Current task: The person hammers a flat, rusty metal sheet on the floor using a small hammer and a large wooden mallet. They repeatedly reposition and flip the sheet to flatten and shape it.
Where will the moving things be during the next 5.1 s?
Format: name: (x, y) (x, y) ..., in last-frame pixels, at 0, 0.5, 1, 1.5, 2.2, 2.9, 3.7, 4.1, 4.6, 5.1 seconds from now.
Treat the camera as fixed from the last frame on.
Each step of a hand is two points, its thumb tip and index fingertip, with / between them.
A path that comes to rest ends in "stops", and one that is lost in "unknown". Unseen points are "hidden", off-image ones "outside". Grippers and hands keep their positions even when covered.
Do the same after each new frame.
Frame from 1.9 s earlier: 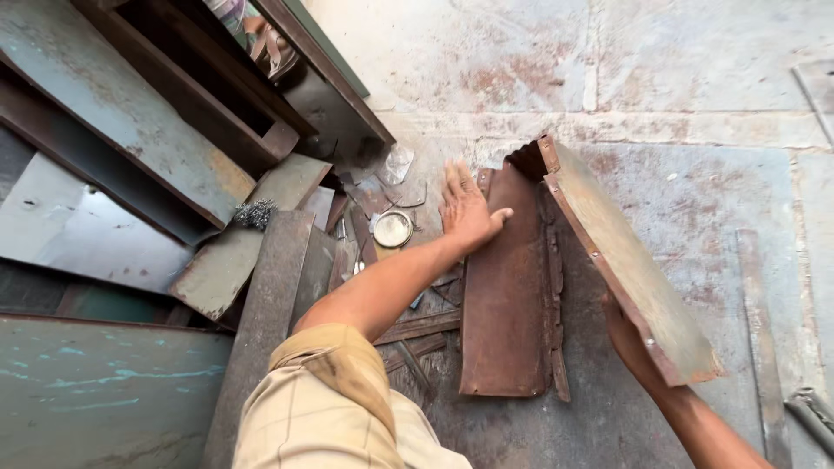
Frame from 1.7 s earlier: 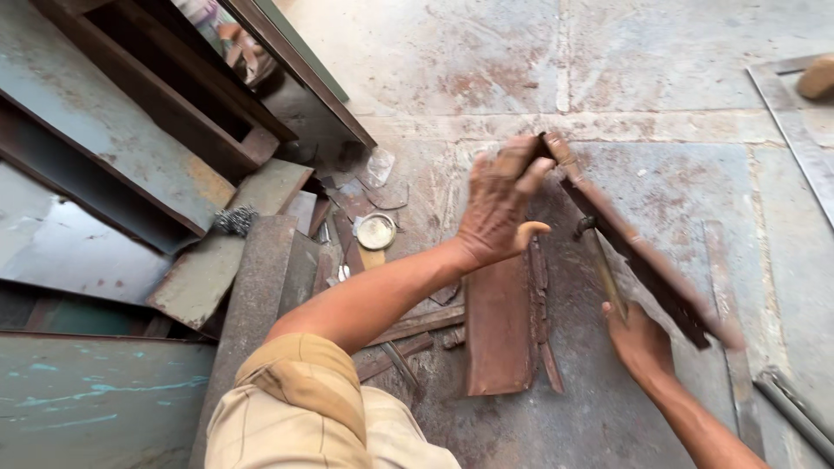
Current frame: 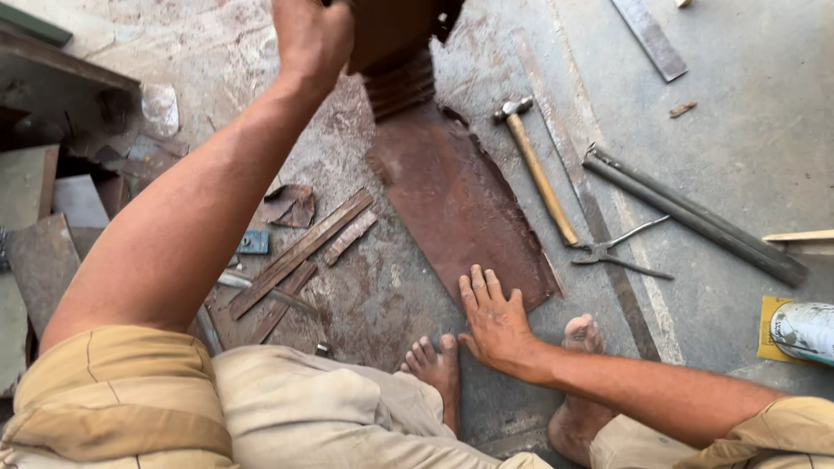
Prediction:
rusty metal sheet with ribbed middle: (417, 130) (418, 148) (399, 104) (408, 111) (402, 101) (385, 93) (380, 53) (362, 56) (405, 79) (384, 96)
left hand: outside (342, 47)/(344, 48) outside (385, 91)/(345, 14) (383, 87)/(350, 14) (402, 36)/(353, 47) (358, 60)/(312, 24) (292, 5)/(246, 42) outside (329, 47)/(296, 8)
right hand: (464, 335)/(465, 278) (435, 188)/(438, 136) (433, 182)/(431, 131) (433, 183)/(433, 133) (455, 184)/(467, 125) (495, 164)/(502, 146) (465, 207)/(493, 98) (472, 260)/(491, 191) (473, 286)/(472, 225) (430, 269)/(415, 217)

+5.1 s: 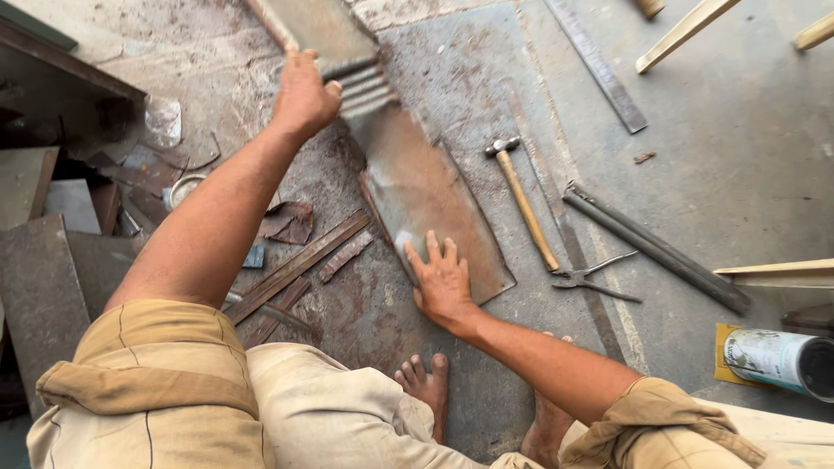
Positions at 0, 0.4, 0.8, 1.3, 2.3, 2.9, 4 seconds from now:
rusty metal sheet with ribbed middle: (384, 130) (405, 163) (408, 167) (404, 158) (426, 197) (423, 191) (416, 188)
large wooden mallet: (649, 8) hidden hidden hidden (430, 51) (473, 92) (481, 52)
left hand: (337, 84)/(309, 47) (389, 177)/(372, 111) (417, 193)/(389, 119) (417, 187)/(389, 119) (416, 188)/(391, 119) (420, 183)/(394, 117) (417, 191)/(391, 118)
right hand: (419, 293)/(407, 242) (395, 261)/(396, 214) (564, 61)/(600, 23) unknown

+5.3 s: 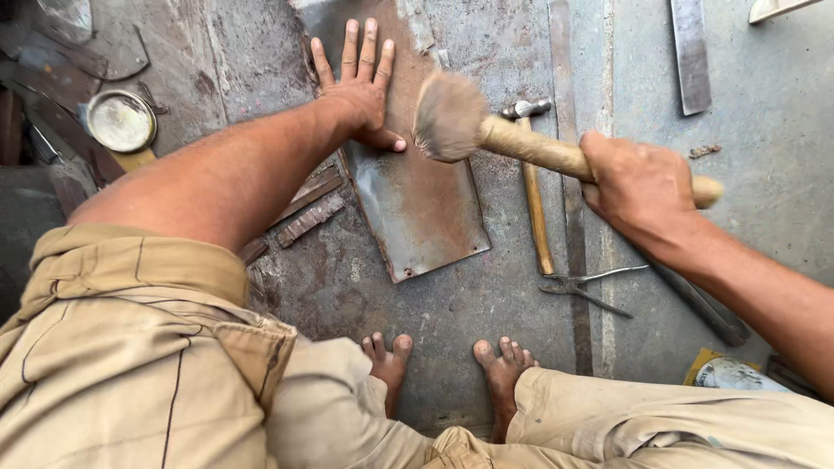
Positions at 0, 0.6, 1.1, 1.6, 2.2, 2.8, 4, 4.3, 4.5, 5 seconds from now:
rusty metal sheet with ribbed middle: (407, 163) (419, 159) (434, 179) (438, 175) (441, 178) (441, 191) (436, 190) (439, 187) (437, 188) (436, 193)
large wooden mallet: (521, 141) (561, 174) (564, 217) (585, 237) (590, 240) (530, 183) (540, 163) (542, 157) (517, 165) (560, 249)
left hand: (406, 151)/(385, 41) (411, 158)/(409, 69) (429, 193)/(406, 83) (430, 189)/(409, 81) (434, 195)/(413, 86) (431, 201)/(399, 117) (431, 198)/(397, 105) (427, 201)/(399, 107) (429, 198)/(398, 103) (427, 196)/(397, 142)
right hand: (594, 169)/(607, 159) (587, 241)/(616, 234) (607, 280)/(631, 275) (631, 288)/(653, 294) (559, 296)/(584, 286) (538, 247)/(564, 249) unknown

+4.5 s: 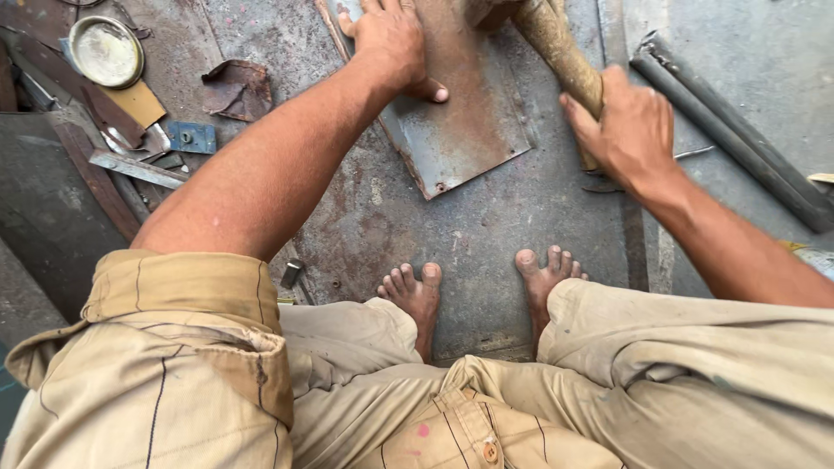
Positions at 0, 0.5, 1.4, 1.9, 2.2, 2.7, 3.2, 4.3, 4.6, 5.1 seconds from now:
rusty metal sheet with ribbed middle: (453, 89) (453, 96) outside outside outside outside outside outside outside outside
large wooden mallet: (545, 36) (603, 133) (574, 138) (608, 139) (621, 130) outside outside outside outside outside
left hand: (445, 101)/outside (442, 99)/(403, 41) (415, 69)/(394, 73) outside outside (317, 14)/outside (341, 63)/outside (342, 67)/outside stops
right hand: (565, 100)/(601, 103) (600, 209)/(634, 208) (587, 220)/(599, 225) (608, 210)/(617, 233) (620, 208)/(630, 229) (697, 12)/(733, 31) outside outside outside outside

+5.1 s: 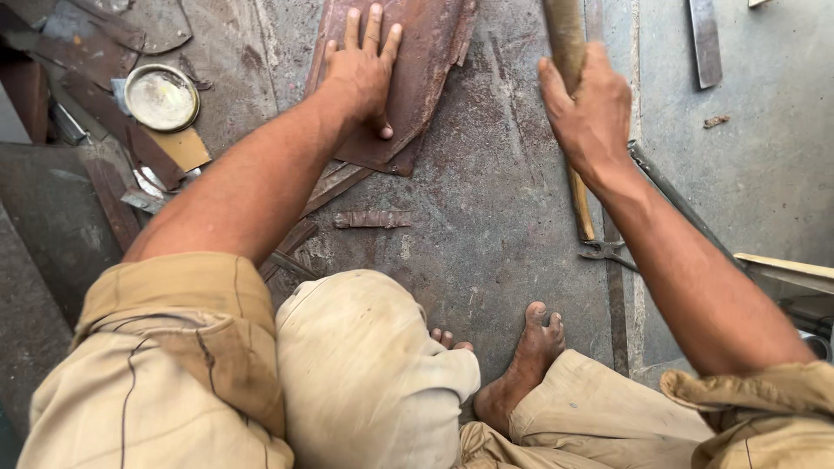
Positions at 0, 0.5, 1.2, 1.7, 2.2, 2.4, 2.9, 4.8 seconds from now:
rusty metal sheet with ribbed middle: (410, 65) (413, 72) (404, 90) (395, 115) (392, 77) (391, 65) (436, 62) (453, 164)
large wooden mallet: (564, 33) (569, 38) (488, 137) (466, 165) (452, 169) (451, 167) (573, 132) (524, 78)
left hand: (388, 142)/(394, 24) (388, 139)/(398, 30) (392, 136)/(399, 26) (391, 142)/(374, 71) unknown
right hand: (545, 74)/(565, 86) (554, 83)/(593, 76) (530, 196)/(564, 184) (499, 229)/(529, 225) (482, 236)/(509, 231) (476, 236)/(501, 233) (536, 211)/(535, 228) (529, 144)/(551, 150)

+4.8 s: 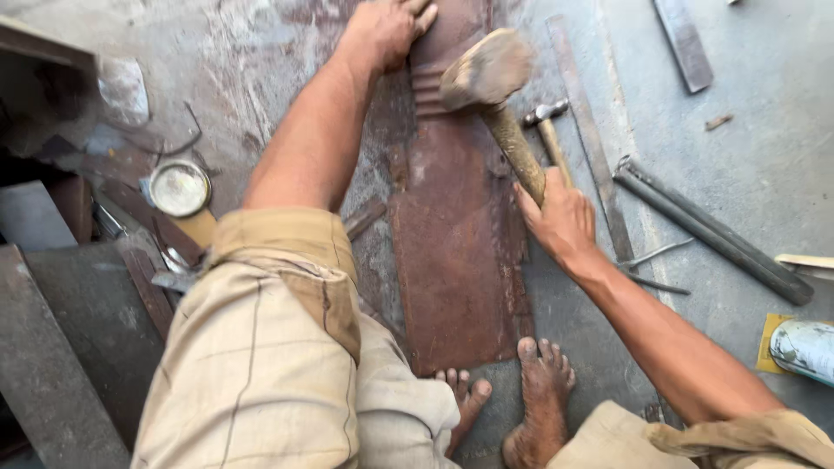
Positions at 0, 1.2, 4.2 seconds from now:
large wooden mallet: (502, 115) (517, 47) (480, 98)
right hand: (517, 177)/(542, 179) (534, 146)/(558, 144) (504, 169)/(524, 172)

